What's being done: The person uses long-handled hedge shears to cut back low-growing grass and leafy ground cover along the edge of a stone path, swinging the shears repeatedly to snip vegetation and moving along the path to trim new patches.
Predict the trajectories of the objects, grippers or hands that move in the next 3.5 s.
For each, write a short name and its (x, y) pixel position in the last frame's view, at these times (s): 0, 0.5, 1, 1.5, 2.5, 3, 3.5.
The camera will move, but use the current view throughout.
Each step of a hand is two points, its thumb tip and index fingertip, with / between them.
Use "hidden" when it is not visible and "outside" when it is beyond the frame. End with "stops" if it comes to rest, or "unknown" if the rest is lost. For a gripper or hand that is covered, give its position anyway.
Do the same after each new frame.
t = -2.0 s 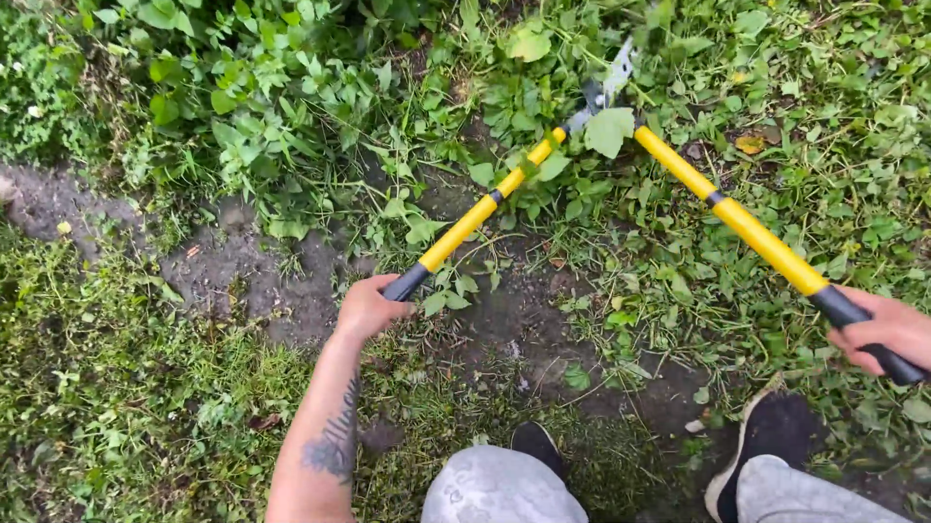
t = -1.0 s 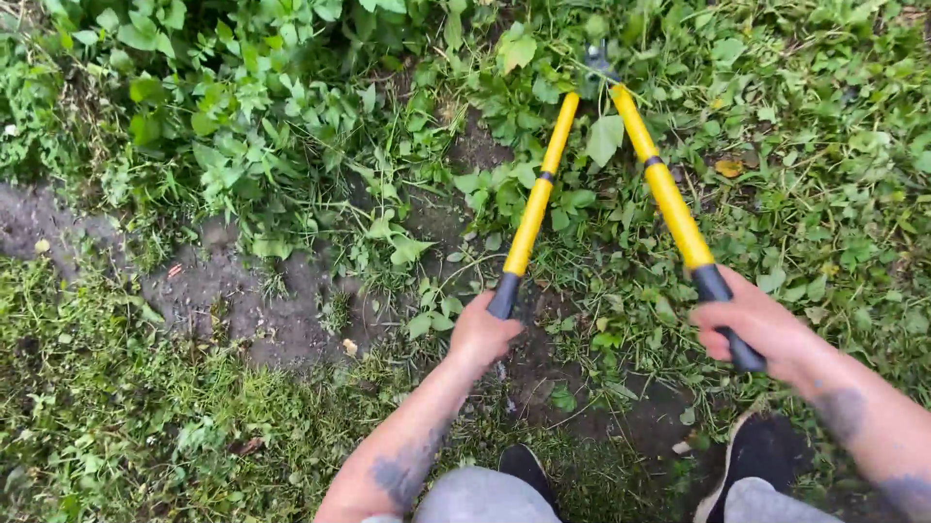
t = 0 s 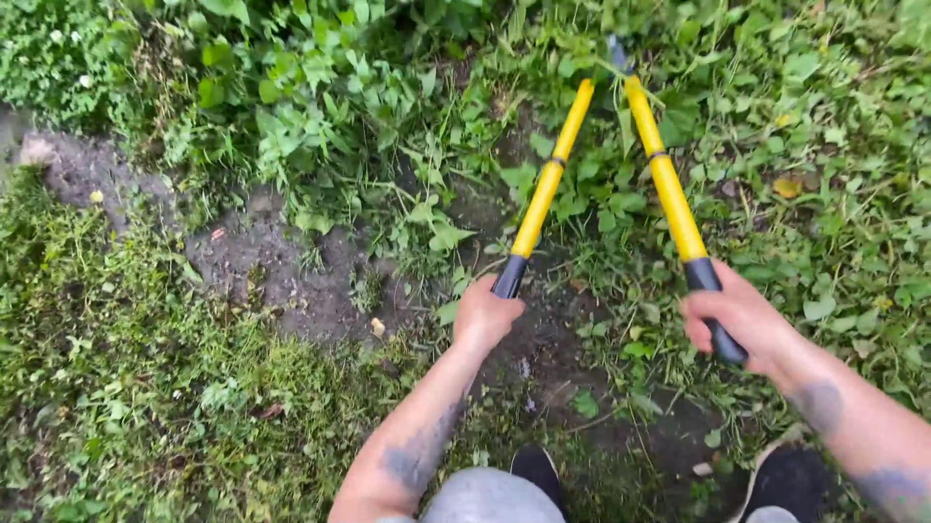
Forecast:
yellow long-handled hedge shears: (614, 61) (538, 36) (548, 10) (610, 42) (678, 143) (696, 169) (702, 149)
left hand: (514, 305)/(501, 291) (422, 261)/(416, 248) (491, 228)/(477, 223) (453, 274)/(447, 256) (434, 311)/(433, 280) (431, 322)/(433, 287) (451, 299)/(451, 265)
right hand: (689, 313)/(682, 275) (687, 240)/(678, 214) (611, 205)/(622, 183) (780, 282)/(763, 246) outside/(911, 376) unknown

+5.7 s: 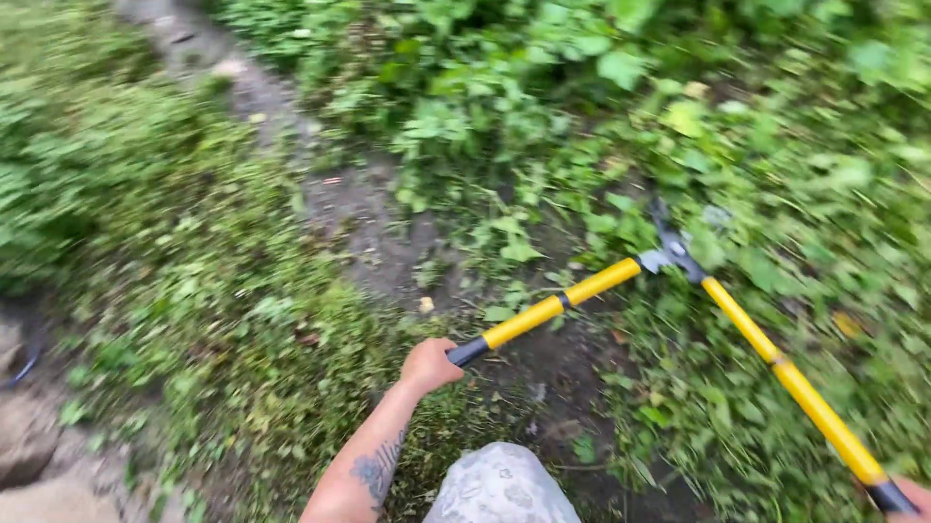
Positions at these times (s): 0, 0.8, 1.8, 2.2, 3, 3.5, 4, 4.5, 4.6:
yellow long-handled hedge shears: (675, 253) (697, 205) (634, 242) (606, 216) (584, 174) (565, 207) (531, 219) (507, 161) (511, 174)
left hand: (461, 377)/(460, 357) (520, 387)/(515, 366) (450, 426)/(449, 399) (456, 387)/(455, 371) (494, 356)/(490, 345) (497, 407)/(493, 392) (460, 416)/(459, 402) (481, 347)/(477, 342) (462, 371)/(461, 361)
right hand: (876, 504)/(846, 462) (761, 472)/(752, 442) outside/(849, 486) (847, 434)/(822, 387) (746, 332)/(739, 313) (675, 391)/(673, 366) (687, 377)/(675, 352) (596, 310)/(598, 295) (638, 334)/(639, 314)

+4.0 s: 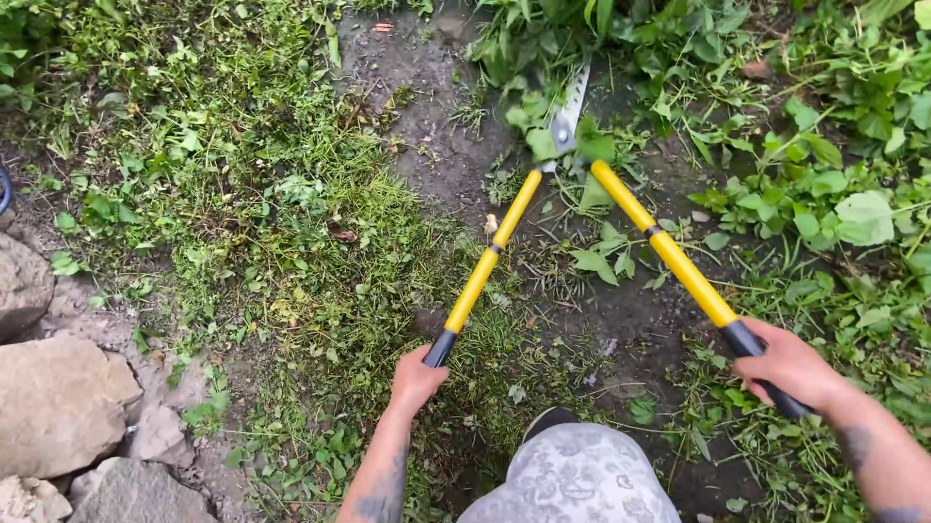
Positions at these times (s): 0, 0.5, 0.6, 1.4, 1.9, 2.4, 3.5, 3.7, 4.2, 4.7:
yellow long-handled hedge shears: (564, 141) (552, 48) (551, 70) (588, 16) (598, 4) outside (707, 55) (720, 69) outside (757, 62)
left hand: (443, 372)/(442, 355) (480, 301)/(473, 293) (452, 325)/(450, 311) (480, 246)/(474, 244) (526, 246)/(515, 246) (528, 244)/(520, 248) (481, 280)/(477, 267) (492, 270)/(484, 258) (590, 237)/(576, 224) (487, 252)/(488, 226)
right hand: (731, 371)/(716, 335) (641, 280)/(641, 259) (684, 314)/(684, 287) (682, 234)/(679, 209) (637, 224)/(647, 206) (651, 237)/(665, 226) (860, 376)/(853, 337) (831, 365)/(836, 344) (707, 260)/(723, 252) (880, 392)/(869, 351)

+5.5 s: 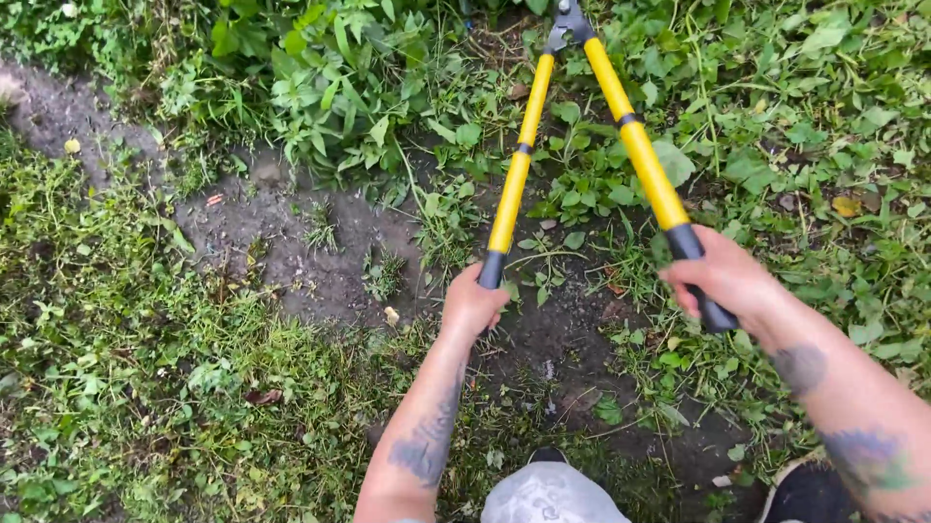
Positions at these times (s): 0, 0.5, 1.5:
yellow long-handled hedge shears: (567, 17) (649, 151) (654, 225)
left hand: (504, 295)/(494, 273) (448, 344)/(446, 315) (432, 401)/(430, 370)
right hand: (662, 273)/(672, 253) (871, 437)/(846, 388) (880, 520)/(859, 474)

